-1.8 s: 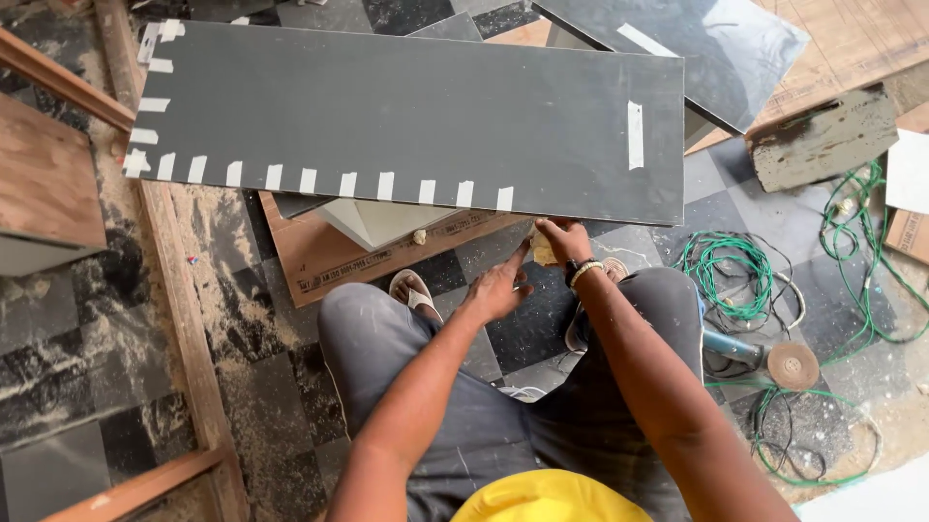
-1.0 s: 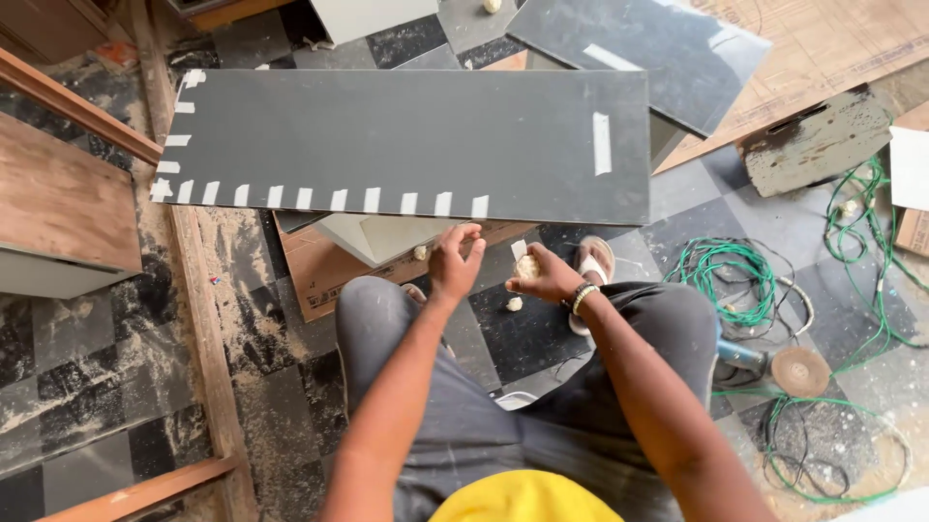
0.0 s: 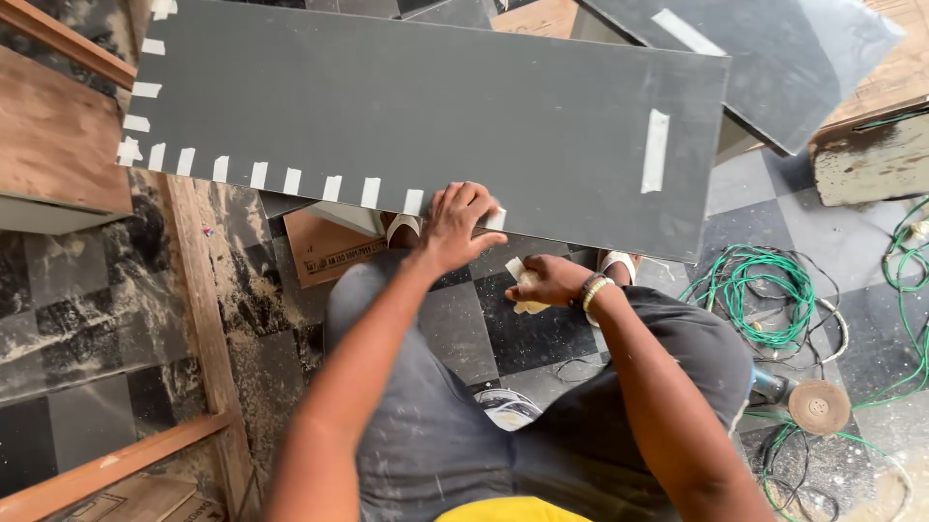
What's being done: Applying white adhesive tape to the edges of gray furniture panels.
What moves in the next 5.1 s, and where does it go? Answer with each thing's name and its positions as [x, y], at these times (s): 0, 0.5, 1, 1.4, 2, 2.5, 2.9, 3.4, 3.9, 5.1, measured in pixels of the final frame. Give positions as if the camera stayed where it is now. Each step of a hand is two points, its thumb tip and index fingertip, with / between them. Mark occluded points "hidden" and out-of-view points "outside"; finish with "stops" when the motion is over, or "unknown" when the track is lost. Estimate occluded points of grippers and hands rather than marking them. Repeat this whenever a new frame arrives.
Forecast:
crumpled wad of masking tape: [528, 291] [522, 275] [519, 257] [528, 307] stops
left hand: [505, 242]/[493, 210] [504, 210]/[499, 211] [498, 255]/[503, 248] [478, 237]/[467, 197] [480, 237]/[469, 204] [489, 228]/[469, 220] [487, 227]/[472, 201] [487, 230]/[474, 193] [475, 191]/[472, 200] [458, 187]/[458, 196]
right hand: [509, 295]/[524, 270] [517, 243]/[507, 256] [509, 233]/[514, 241] [519, 306]/[512, 284] [523, 322]/[511, 301] [519, 320]/[507, 300] [518, 321]/[508, 300] [519, 320]/[510, 299] stops

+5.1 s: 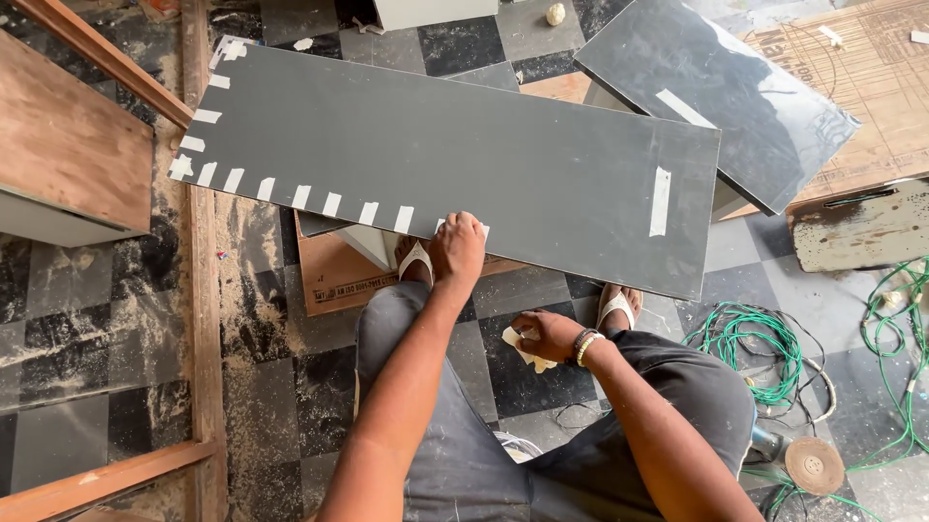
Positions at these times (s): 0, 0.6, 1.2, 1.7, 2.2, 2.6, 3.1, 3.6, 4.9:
crumpled wad of masking tape: [527, 345] [524, 346] [522, 345] [523, 343] [528, 346] [530, 343] [527, 345] [528, 344] [509, 293]
short white tape strip: [483, 232] [483, 232] [483, 232] [483, 232] [483, 232] [483, 232] [486, 241] [485, 238] [494, 286]
left hand: [470, 220]/[468, 229] [482, 227]/[477, 232] [478, 226]/[474, 233] [462, 228]/[461, 233] [470, 227]/[463, 229] [484, 245]/[475, 220] [501, 265]/[488, 232] [498, 246]/[488, 230] [489, 301]/[492, 284]
right hand: [518, 344]/[515, 327] [516, 344]/[511, 328] [514, 344]/[510, 327] [515, 342]/[511, 323] [520, 343]/[517, 325] [521, 341]/[519, 324] [519, 342]/[516, 325] [520, 342]/[516, 325] [508, 270]/[504, 269]

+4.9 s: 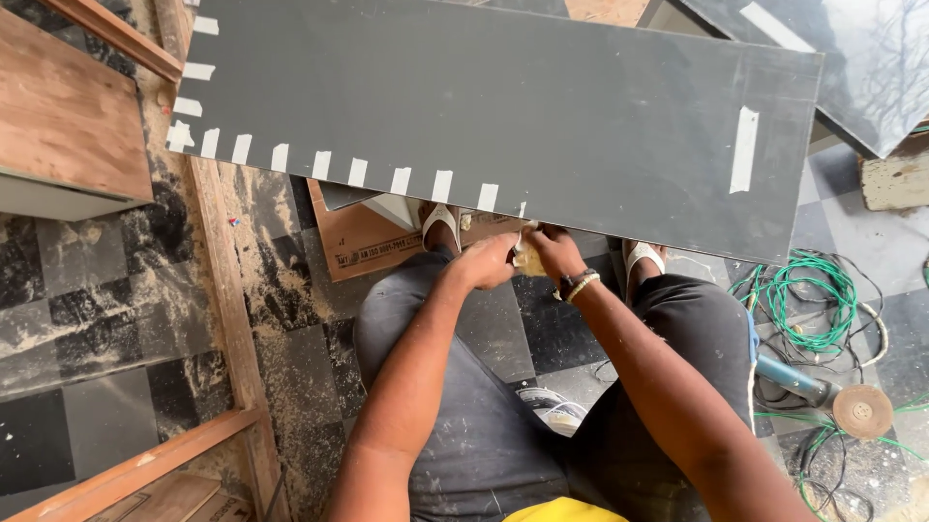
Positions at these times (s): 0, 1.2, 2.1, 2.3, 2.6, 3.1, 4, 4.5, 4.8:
long gray panel with taped edges: [493, 116] [493, 116] [493, 116] [493, 116] [493, 116] [493, 116] [470, 98] [483, 94] [486, 95]
crumpled wad of masking tape: [530, 255] [529, 268] [529, 276] [525, 271] [526, 274] [524, 250] [437, 219] [431, 224] [427, 215]
left hand: [510, 267]/[512, 248] [513, 266]/[503, 239] [497, 244]/[500, 239] [478, 223]/[471, 220] [513, 257]/[506, 250] [553, 287]/[537, 229] [454, 210]/[439, 193] [392, 185]/[430, 194] [407, 181]/[421, 188]
right hand: [529, 231]/[524, 230] [519, 254]/[519, 242] [512, 257]/[520, 243] [510, 242]/[512, 235] [514, 238]/[507, 238] [543, 202]/[519, 226] [585, 193]/[558, 205] [611, 179]/[600, 183] [597, 186]/[586, 191]

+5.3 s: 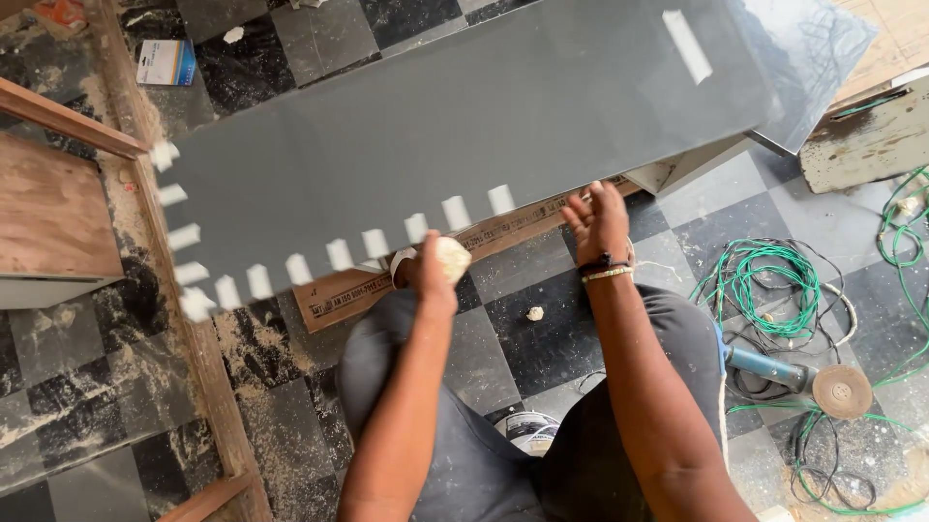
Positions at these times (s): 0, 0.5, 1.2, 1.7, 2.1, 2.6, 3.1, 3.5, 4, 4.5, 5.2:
long gray panel with taped edges: [457, 133] [483, 120] [472, 130] stops
crumpled wad of masking tape: [450, 260] [504, 248] [529, 242] [529, 235] [531, 227] [532, 235] [531, 237] [522, 254] [495, 249] [452, 233] [506, 260]
left hand: [431, 234]/[441, 240] [491, 220]/[502, 233] [515, 214]/[529, 227] [490, 205]/[523, 214] [515, 209]/[532, 213] [520, 213]/[528, 220] [529, 218]/[527, 227] [524, 232]/[527, 238] [489, 228]/[502, 229] [415, 199]/[467, 215] [521, 242]/[499, 233]
right hand: [595, 184]/[589, 190] [569, 179]/[564, 174] [548, 174]/[546, 173] [538, 167]/[538, 166] [565, 204]/[565, 203] [547, 203]/[557, 215] [550, 222]/[557, 221] [544, 259]/[527, 234] [543, 281]/[522, 254] [553, 196]/[558, 197] [519, 192]/[520, 184]

